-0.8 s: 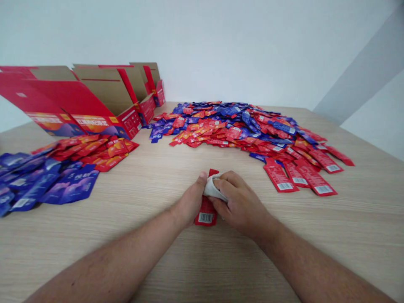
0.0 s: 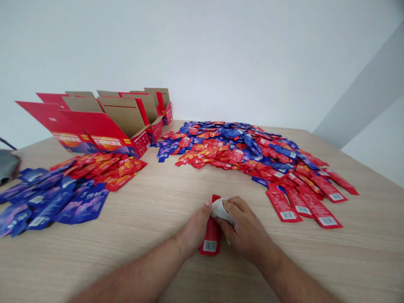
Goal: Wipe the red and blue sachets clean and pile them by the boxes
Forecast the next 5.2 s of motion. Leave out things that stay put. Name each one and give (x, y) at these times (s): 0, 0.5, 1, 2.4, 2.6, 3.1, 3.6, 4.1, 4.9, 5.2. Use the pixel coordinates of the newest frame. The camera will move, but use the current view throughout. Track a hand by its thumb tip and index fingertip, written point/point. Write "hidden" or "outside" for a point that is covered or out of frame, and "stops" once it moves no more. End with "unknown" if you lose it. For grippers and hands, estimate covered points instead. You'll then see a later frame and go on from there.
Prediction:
white wiping cloth: (220, 210) (218, 215) (222, 206) (217, 212) (208, 229) (212, 216) (222, 210) (219, 244) (213, 235) (230, 216)
red sachet: (212, 230) (211, 232) (212, 228) (212, 226) (208, 210) (211, 229) (215, 225) (210, 215) (210, 209) (199, 207)
left hand: (212, 198)/(227, 210) (213, 198)/(227, 210) (211, 198)/(226, 210) (208, 196)/(221, 203) (202, 194)/(219, 197) (207, 198)/(222, 201) (213, 199)/(223, 202) (206, 195)/(217, 194) (207, 196)/(220, 196) (199, 189)/(207, 186)
right hand: (221, 219)/(217, 213) (220, 220)/(215, 215) (222, 216)/(217, 211) (219, 219)/(215, 214) (213, 240)/(207, 239) (216, 224)/(210, 222) (224, 215)/(218, 209) (226, 250)/(219, 253) (216, 243)/(214, 243) (223, 213)/(223, 208)

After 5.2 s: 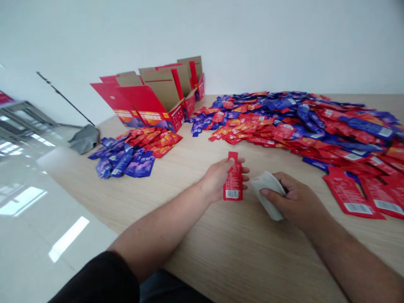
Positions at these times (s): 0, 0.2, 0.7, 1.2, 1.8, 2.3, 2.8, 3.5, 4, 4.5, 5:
white wiping cloth: (268, 193) (268, 192) (267, 195) (269, 198) (267, 197) (262, 193) (258, 192) (258, 192) (265, 192) (254, 208) (257, 200)
red sachet: (233, 178) (213, 172) (159, 137) hidden hidden hidden hidden hidden hidden hidden hidden
red sachet: hidden hidden hidden hidden hidden hidden hidden (205, 134) (222, 170) (237, 188) (240, 191)
left hand: (234, 161)/(243, 160) (225, 165)/(228, 158) (159, 145)/(164, 140) (130, 129)/(134, 122) (120, 124)/(116, 117) (184, 149)/(187, 144) (215, 140)/(212, 134) (203, 135)/(200, 130) (220, 148)/(218, 138) (251, 166)/(239, 160) (251, 179)/(258, 181)
right hand: (261, 188)/(260, 184) (261, 186)/(261, 184) (258, 190)/(260, 187) (260, 193)/(260, 190) (258, 190)/(258, 188) (256, 189)/(254, 185) (255, 190)/(251, 186) (254, 190)/(250, 185) (259, 191)/(255, 184) (249, 203)/(242, 195) (251, 191)/(245, 184)

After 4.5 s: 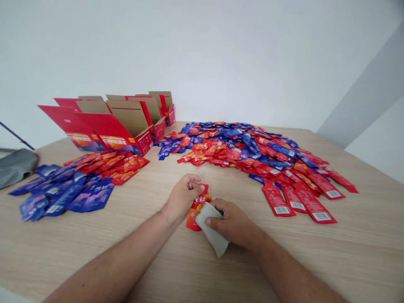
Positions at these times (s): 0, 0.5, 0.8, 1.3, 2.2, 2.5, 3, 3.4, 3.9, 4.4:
white wiping cloth: (212, 227) (215, 219) (217, 212) (226, 201) (211, 208) (210, 209) (207, 205) (216, 196) (208, 205) (207, 206)
red sachet: (197, 209) (201, 212) (201, 214) (200, 209) (206, 208) (205, 209) (206, 211) (209, 212) (207, 211) (205, 209)
left hand: (207, 187)/(200, 182) (210, 199)/(215, 200) (203, 192)/(211, 193) (203, 194)/(209, 191) (206, 193)/(217, 199) (204, 189)/(216, 197) (203, 188)/(216, 199) (206, 192)/(220, 203) (203, 186)/(219, 197) (205, 191)/(218, 194)
right hand: (207, 223)/(203, 215) (209, 210)/(206, 204) (214, 203)/(212, 198) (223, 192)/(225, 188) (208, 215)/(209, 210) (209, 213)/(209, 209) (209, 208)/(203, 208) (215, 202)/(212, 198) (212, 207)/(207, 205) (209, 217)/(203, 215)

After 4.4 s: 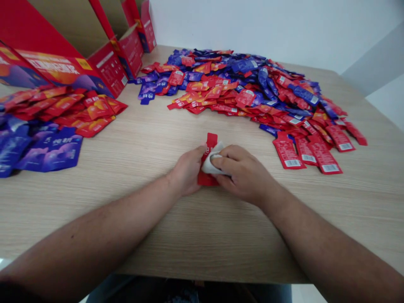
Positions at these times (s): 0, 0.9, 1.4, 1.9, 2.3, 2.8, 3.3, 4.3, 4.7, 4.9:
white wiping cloth: (212, 161) (208, 166) (215, 160) (209, 172) (217, 168) (217, 171) (210, 170) (206, 167) (210, 162) (208, 165)
left hand: (207, 144)/(225, 147) (204, 142)/(223, 143) (205, 141)/(223, 142) (206, 144)/(218, 143) (209, 152)/(215, 139) (207, 150)/(213, 140) (209, 150)/(215, 141) (206, 142)/(217, 144) (199, 135)/(219, 144) (202, 135)/(222, 147)
right hand: (215, 172)/(208, 171) (212, 174)/(206, 173) (213, 173)/(208, 170) (214, 178)/(210, 176) (221, 179)/(218, 180) (223, 179)/(217, 180) (215, 174)/(209, 173) (207, 180)/(201, 184) (211, 175)/(205, 175) (212, 170)/(205, 169)

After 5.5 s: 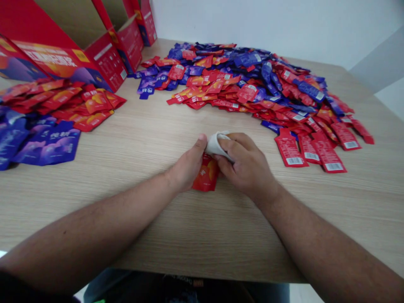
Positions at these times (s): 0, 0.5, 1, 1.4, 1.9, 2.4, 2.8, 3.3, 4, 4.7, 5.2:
white wiping cloth: (217, 145) (208, 157) (204, 165) (197, 181) (201, 178) (209, 167) (216, 175) (204, 166) (208, 160) (203, 165) (214, 151)
red sachet: (206, 170) (204, 169) (204, 169) (205, 159) (202, 159) (203, 161) (203, 163) (203, 163) (205, 166) (204, 161) (206, 168)
left hand: (203, 136)/(225, 142) (202, 133)/(227, 143) (210, 141)/(220, 143) (209, 143)/(218, 142) (206, 141)/(215, 140) (205, 140)/(215, 138) (204, 139)/(214, 138) (207, 140)/(216, 139) (209, 142)/(219, 139) (206, 140)/(218, 138) unknown
right hand: (219, 153)/(213, 142) (214, 163)/(205, 160) (208, 177)/(199, 178) (205, 183)/(195, 185) (211, 185)/(201, 190) (217, 175)/(210, 176) (227, 181)/(217, 182) (209, 175)/(202, 175) (210, 172)/(202, 172) (208, 175)/(201, 177) (218, 158)/(210, 156)

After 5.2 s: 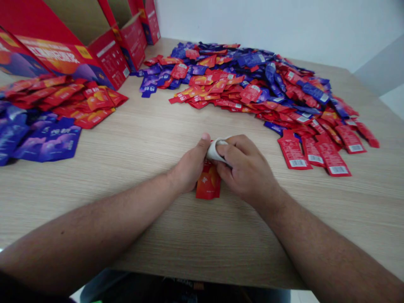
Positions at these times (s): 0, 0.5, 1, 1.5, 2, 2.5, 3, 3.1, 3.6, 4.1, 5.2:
white wiping cloth: (216, 151) (219, 151) (194, 191) (225, 144) (213, 182) (223, 149) (206, 176) (206, 179) (239, 155) (248, 153) (212, 160)
red sachet: (207, 168) (209, 175) (206, 161) (209, 173) (202, 163) (209, 173) (202, 163) (202, 162) (199, 168) (213, 161) (209, 162)
right hand: (220, 158)/(212, 156) (221, 158)/(213, 156) (204, 193)/(197, 199) (224, 152)/(220, 148) (219, 189)/(212, 189) (223, 155)/(218, 152) (215, 185)/(205, 190) (217, 187)/(208, 192) (233, 151)/(238, 142) (237, 152)/(242, 143) (219, 165)/(211, 166)

